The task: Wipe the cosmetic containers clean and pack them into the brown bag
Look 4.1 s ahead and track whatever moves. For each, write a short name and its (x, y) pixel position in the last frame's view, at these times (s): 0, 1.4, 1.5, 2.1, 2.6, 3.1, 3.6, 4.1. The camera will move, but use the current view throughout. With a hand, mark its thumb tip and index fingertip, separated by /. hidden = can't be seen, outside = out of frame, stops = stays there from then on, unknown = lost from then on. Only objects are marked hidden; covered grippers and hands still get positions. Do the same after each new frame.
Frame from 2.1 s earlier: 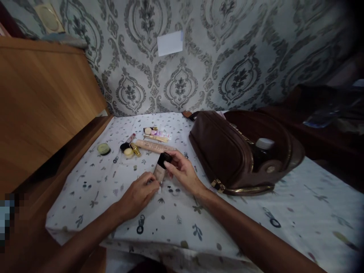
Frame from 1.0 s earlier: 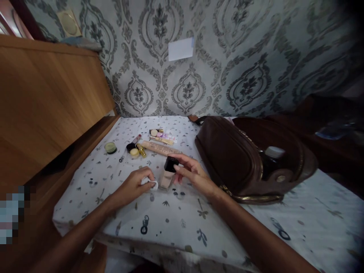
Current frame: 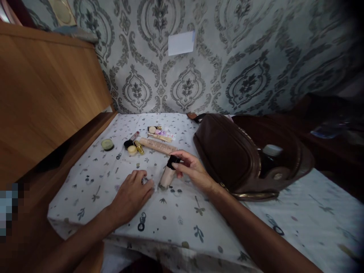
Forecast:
foundation bottle with black cap: (169, 173) (171, 173) (171, 176) (173, 175) (174, 175) (174, 172) (172, 180) (172, 170)
white wipe: (146, 181) (163, 187) (163, 168) (165, 195) (169, 179) (177, 182) (165, 163) (159, 189)
left hand: (149, 188)/(150, 188) (152, 184)/(165, 185) (153, 170)/(164, 169) (156, 193)/(169, 199) (160, 178)/(170, 179) (169, 184)/(184, 184) (159, 164)/(166, 161) (153, 189)/(161, 188)

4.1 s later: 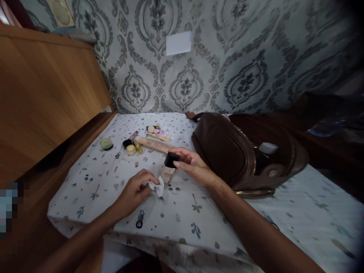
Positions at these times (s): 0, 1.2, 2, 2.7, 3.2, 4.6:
foundation bottle with black cap: (169, 168) (168, 175) (170, 158) (170, 160) (170, 159) (163, 167)
white wipe: (157, 187) (158, 162) (154, 173) (154, 172) (155, 184) (157, 166)
left hand: (151, 187)/(158, 186) (154, 166)/(161, 161) (165, 172)/(160, 164) (160, 168)/(158, 162) (163, 165)/(166, 175) (153, 167)/(163, 155)
right hand: (173, 163)/(169, 152) (167, 178)/(159, 160) (175, 156)/(177, 143) (170, 161)/(176, 148) (172, 159)/(177, 145) (161, 177)/(156, 160)

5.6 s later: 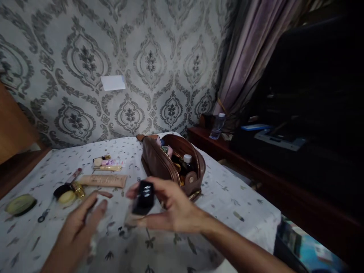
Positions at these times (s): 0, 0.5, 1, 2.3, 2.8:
foundation bottle with black cap: (142, 203) (192, 155) (192, 161) hidden hidden
white wipe: (159, 211) (191, 210) hidden (191, 216) (190, 215)
right hand: (134, 231)/(129, 194) (189, 155)/(192, 143) (192, 168)/(180, 157) (187, 164)/(190, 154) (188, 163)/(191, 147)

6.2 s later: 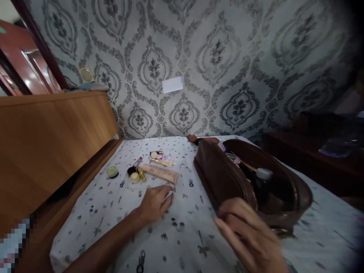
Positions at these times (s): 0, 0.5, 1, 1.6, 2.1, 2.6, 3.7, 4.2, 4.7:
white wipe: (169, 195) (135, 157) (138, 162) (142, 169) (139, 179) hidden (164, 193) (160, 195) (156, 197)
gold lipstick tube: (142, 174) (142, 174) (142, 174) (142, 174) (142, 174) (142, 174) (171, 197) (167, 201) (170, 196)
left hand: (170, 194)/(174, 192) (136, 156)/(138, 154) (146, 169)/(143, 166) (144, 171)/(144, 170) (137, 181)/(143, 178) unknown
right hand: (213, 221)/(219, 235) (162, 195)/(160, 198) (165, 202)/(160, 203) (162, 208)/(156, 206) (155, 226)/(153, 222) unknown

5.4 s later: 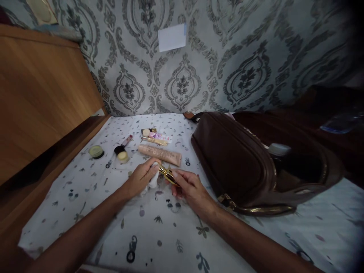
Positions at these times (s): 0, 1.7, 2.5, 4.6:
left hand: (159, 164)/(161, 170) (158, 164)/(155, 174) (160, 165)/(161, 169) (156, 159)/(160, 158)
right hand: (170, 171)/(165, 182) (163, 179)/(166, 172) (168, 175)/(167, 168) (165, 177)/(163, 176)

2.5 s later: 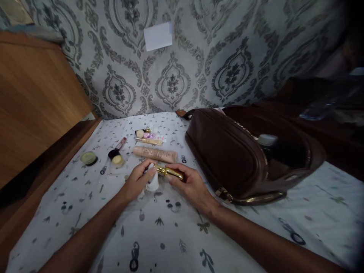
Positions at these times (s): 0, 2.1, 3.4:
white wipe: (151, 180) (152, 177) (160, 187)
gold lipstick tube: (169, 173) (164, 180) (170, 168)
left hand: (157, 166)/(157, 170) (152, 161)/(156, 159) (164, 171)/(173, 168)
right hand: (165, 176)/(164, 169) (162, 179)/(160, 178) (163, 180)/(166, 174)

